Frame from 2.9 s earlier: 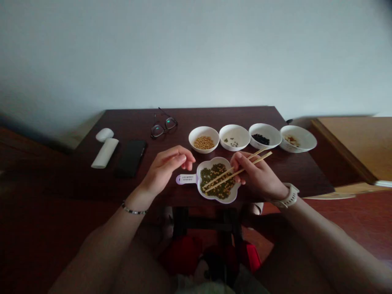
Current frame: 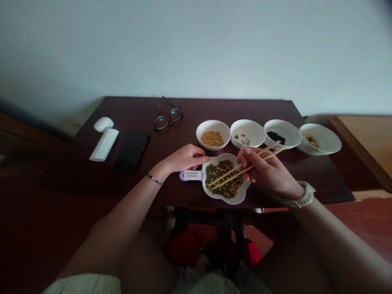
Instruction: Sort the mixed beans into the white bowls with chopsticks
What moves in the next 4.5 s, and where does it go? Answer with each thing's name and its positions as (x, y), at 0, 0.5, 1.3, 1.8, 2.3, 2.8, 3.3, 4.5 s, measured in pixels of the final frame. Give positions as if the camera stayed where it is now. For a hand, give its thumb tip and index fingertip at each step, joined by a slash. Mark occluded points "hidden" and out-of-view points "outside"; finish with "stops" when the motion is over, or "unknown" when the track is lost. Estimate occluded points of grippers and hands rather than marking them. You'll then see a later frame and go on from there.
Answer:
pair of wooden chopsticks: (246, 166) (247, 163) (245, 165) (252, 159) (242, 164) (242, 166) (243, 164) (258, 146)
right hand: (243, 149)/(242, 167) (245, 146)/(245, 165) (242, 148)/(242, 167) (251, 139)/(251, 159) (239, 147)/(240, 166) (237, 149)/(239, 167) (238, 149)/(240, 167) (264, 125)/(267, 143)

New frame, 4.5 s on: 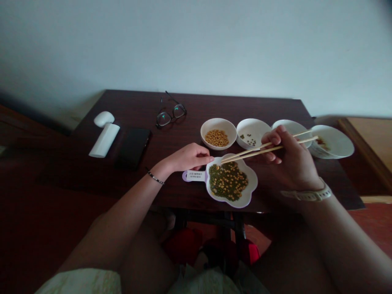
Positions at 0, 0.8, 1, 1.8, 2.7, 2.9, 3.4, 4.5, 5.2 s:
pair of wooden chopsticks: (268, 148) (256, 155) (256, 156) (256, 155) (252, 164) (253, 165) (257, 164) stops
right hand: (276, 125)/(277, 144) (255, 139)/(250, 156) (255, 141)/(251, 158) (256, 139)/(251, 157) (252, 145)/(250, 165) (252, 148)/(248, 167) (258, 146)/(253, 166) (255, 146)/(254, 165) (253, 145)/(251, 164)

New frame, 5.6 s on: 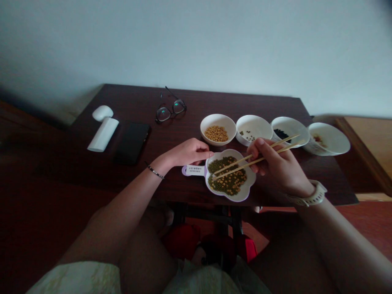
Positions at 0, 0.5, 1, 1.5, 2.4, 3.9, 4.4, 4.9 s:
pair of wooden chopsticks: (258, 156) (260, 156) (256, 159) (257, 158) (274, 138) (269, 155) (269, 154) (274, 156)
right hand: (255, 138)/(254, 159) (259, 138)/(257, 158) (254, 142)/(252, 162) (256, 141)/(254, 161) (282, 115)/(277, 133) (266, 139)/(264, 158) (266, 137)/(263, 155) (272, 140)/(271, 157)

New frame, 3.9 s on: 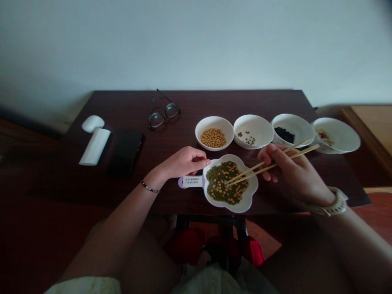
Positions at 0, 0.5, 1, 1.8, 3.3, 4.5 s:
pair of wooden chopsticks: (271, 163) (271, 162) (276, 163) (279, 164) (281, 157) (281, 141)
right hand: (266, 145)/(265, 165) (267, 143)/(264, 162) (273, 145)/(273, 164) (276, 144)/(274, 163) (274, 137)/(275, 159) (290, 116)/(293, 135)

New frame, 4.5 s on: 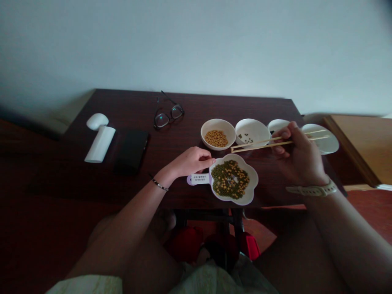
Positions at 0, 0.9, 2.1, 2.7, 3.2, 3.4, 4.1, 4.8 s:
pair of wooden chopsticks: (279, 141) (275, 151) (271, 154) (273, 153) (271, 155) (272, 155) (279, 141) (269, 149)
right hand: (288, 121)/(289, 136) (279, 128)/(271, 150) (272, 133)/(267, 154) (274, 133)/(270, 151) (271, 134)/(267, 153) (271, 134)/(266, 154) (292, 117)/(285, 136) (270, 126)/(266, 145)

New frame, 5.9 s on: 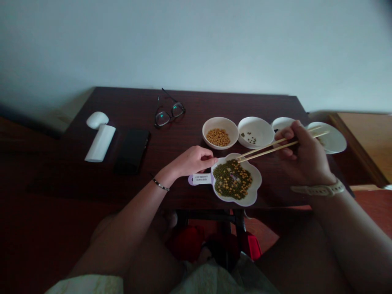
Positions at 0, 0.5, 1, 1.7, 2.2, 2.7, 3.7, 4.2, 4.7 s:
pair of wooden chopsticks: (282, 145) (278, 132) (274, 133) (279, 181) (291, 172) (286, 163) (262, 163) stops
right hand: (290, 118)/(292, 137) (289, 113)/(291, 129) (284, 119)/(286, 123) (298, 150)/(279, 172) (326, 136)/(292, 162) (313, 134)/(288, 154) (277, 141)/(266, 158) stops

